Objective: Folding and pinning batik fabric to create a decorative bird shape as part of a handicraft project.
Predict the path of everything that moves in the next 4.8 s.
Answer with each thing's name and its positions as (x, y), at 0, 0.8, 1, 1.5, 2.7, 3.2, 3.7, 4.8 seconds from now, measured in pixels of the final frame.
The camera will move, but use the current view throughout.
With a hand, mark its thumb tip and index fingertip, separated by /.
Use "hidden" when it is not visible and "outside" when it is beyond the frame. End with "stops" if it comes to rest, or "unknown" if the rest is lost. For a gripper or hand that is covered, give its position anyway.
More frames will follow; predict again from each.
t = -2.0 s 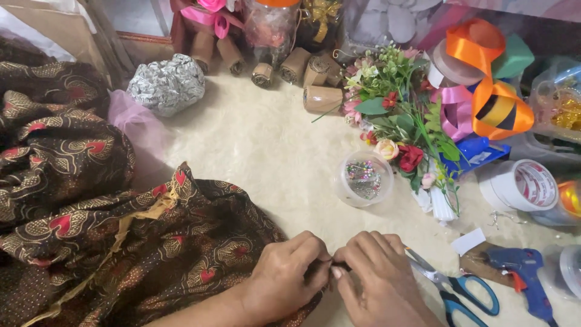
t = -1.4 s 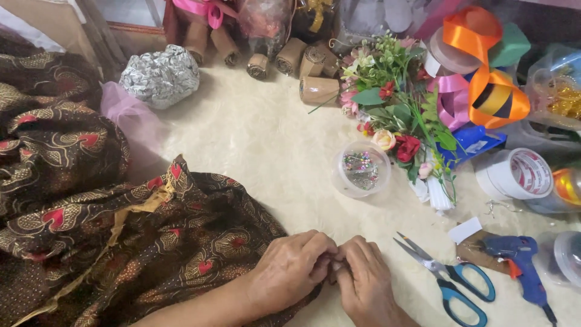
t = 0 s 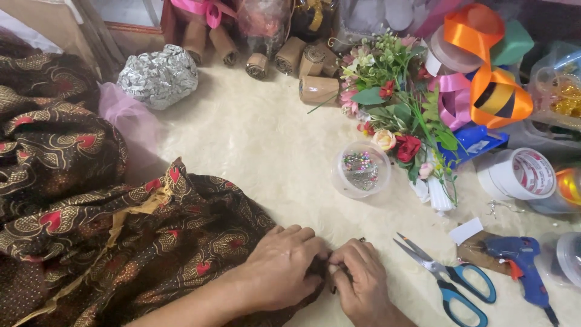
left hand: (317, 275)/(322, 257) (322, 247)/(318, 248) (322, 252)/(316, 257) (318, 268)/(325, 252) (310, 246)/(310, 250) (319, 244)/(320, 249) (326, 248)/(323, 247) (324, 261)/(334, 256)
right hand: (336, 264)/(335, 273) (337, 261)/(335, 266) (335, 260)/(334, 265) (334, 260)/(334, 270) (336, 267)/(326, 272) (331, 262)/(331, 265) (333, 259)/(328, 256) (337, 263)/(337, 267)

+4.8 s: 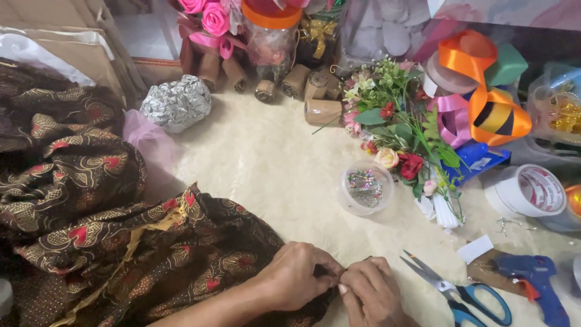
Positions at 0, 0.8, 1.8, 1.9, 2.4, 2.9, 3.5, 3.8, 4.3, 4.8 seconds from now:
left hand: (331, 279)/(341, 274) (329, 289)/(333, 289) (339, 277)/(339, 282) (338, 274)/(339, 279) (342, 267)/(344, 268) (340, 267)/(339, 267) (337, 264)/(338, 263) (336, 265)/(339, 255) (321, 274)/(336, 247) (322, 280)/(337, 239)
right hand: (343, 280)/(344, 284) (342, 292)/(342, 286) (369, 278)/(359, 266) (378, 290)/(365, 283) (368, 305)/(355, 291) (343, 281)/(341, 272) (343, 282)/(338, 275) (343, 281)/(338, 274) (343, 277)/(336, 279) (347, 280)/(343, 283)

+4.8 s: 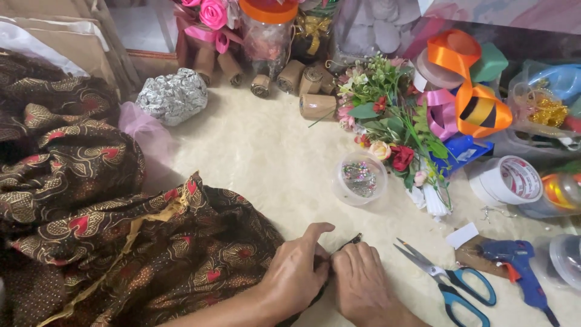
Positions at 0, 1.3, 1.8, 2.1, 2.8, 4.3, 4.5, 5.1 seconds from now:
brown patterned batik fabric: (136, 232) (137, 230) (138, 229) (137, 229) (155, 224) (138, 239) stops
blue-handled scissors: (443, 278) (443, 278) (443, 278) (443, 278) (438, 272) (378, 281) (371, 281) (371, 285)
thin brown fabric strip: hidden hidden hidden hidden hidden (369, 226) (377, 227) (380, 218)
left hand: (319, 266)/(332, 227) (346, 265)/(331, 262) (335, 260)/(336, 259) (328, 257)/(339, 257) (342, 268)/(343, 265) (360, 245)/(360, 248) (369, 249)/(363, 249) (372, 237)/(368, 240)
right hand: (343, 266)/(339, 269) (342, 256)/(345, 267) (354, 267)/(364, 281) (346, 281)/(355, 291) (423, 272)/(418, 259) (401, 314)/(389, 274) (388, 307)/(380, 281) (379, 305)/(386, 292)

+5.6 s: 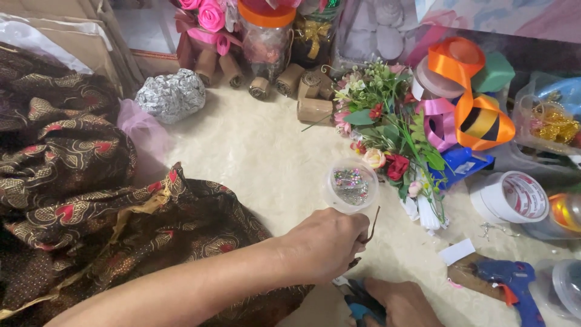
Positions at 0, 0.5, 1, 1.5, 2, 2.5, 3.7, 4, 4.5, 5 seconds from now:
brown patterned batik fabric: (123, 227) (123, 227) (130, 227) (114, 240) (93, 257) (106, 255) (133, 245) (143, 244) (139, 239) (130, 252)
blue-handled scissors: (356, 295) (417, 279) (429, 269) (415, 282) stops
thin brown fabric strip: (373, 227) (406, 227) (382, 224) stops
left hand: (359, 246)/(354, 244) (378, 242)/(380, 234) (321, 268)/(320, 265) (251, 252)/(262, 242) (218, 274)/(214, 241) (214, 275)/(198, 242) (206, 199)/(183, 156) (223, 207)/(189, 200) (53, 211)/(43, 189) (105, 313)/outside
right hand: (370, 321)/(366, 303) (416, 301)/(432, 305) (436, 297)/(447, 284) (325, 289)/(311, 257) (210, 279)/(223, 257) (249, 255)/(251, 243) (303, 260)/(297, 228) (307, 255)/(294, 223) stops

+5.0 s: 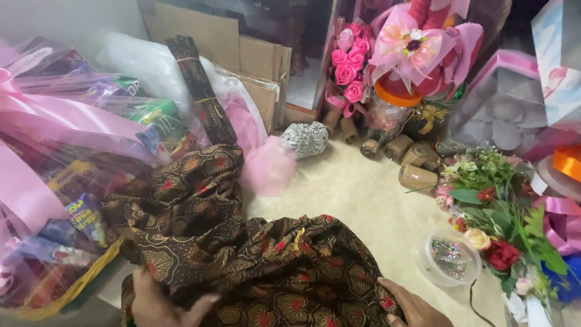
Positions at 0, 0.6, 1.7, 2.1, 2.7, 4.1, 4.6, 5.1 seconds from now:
brown patterned batik fabric: (241, 250) (264, 227) (266, 218) (258, 213) (255, 212) (284, 210) (282, 213) (241, 220)
left hand: (218, 291)/(153, 264) (236, 191)/(249, 166) (386, 254)/(401, 245) (367, 233)/(382, 216) (360, 229)/(369, 216) (360, 248)/(361, 249) (361, 251)/(363, 255) (350, 243)/(349, 242)
right hand: (387, 311)/(377, 276) (388, 306)/(389, 269) (534, 258)/(415, 236) (380, 241)/(369, 225) (393, 242)/(382, 237) unknown

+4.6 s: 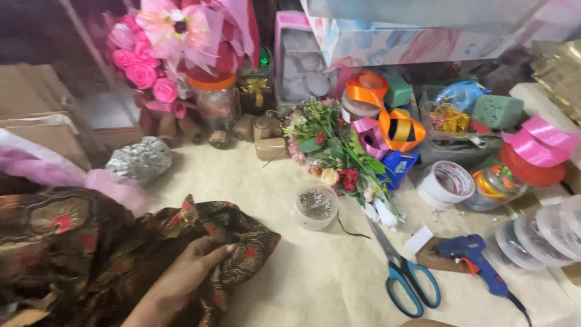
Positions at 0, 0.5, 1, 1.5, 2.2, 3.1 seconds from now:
brown patterned batik fabric: (127, 259) (81, 295) (101, 279) (120, 272) (139, 258) (121, 270)
left hand: (234, 245)/(241, 245) (221, 243)/(224, 241) (202, 243)/(193, 231) outside (30, 126)/outside outside
right hand: (430, 294)/(441, 297) (257, 306)/(243, 270) (227, 233)/(232, 208) (220, 228)/(228, 200) (217, 230)/(228, 217) (219, 230)/(231, 222)

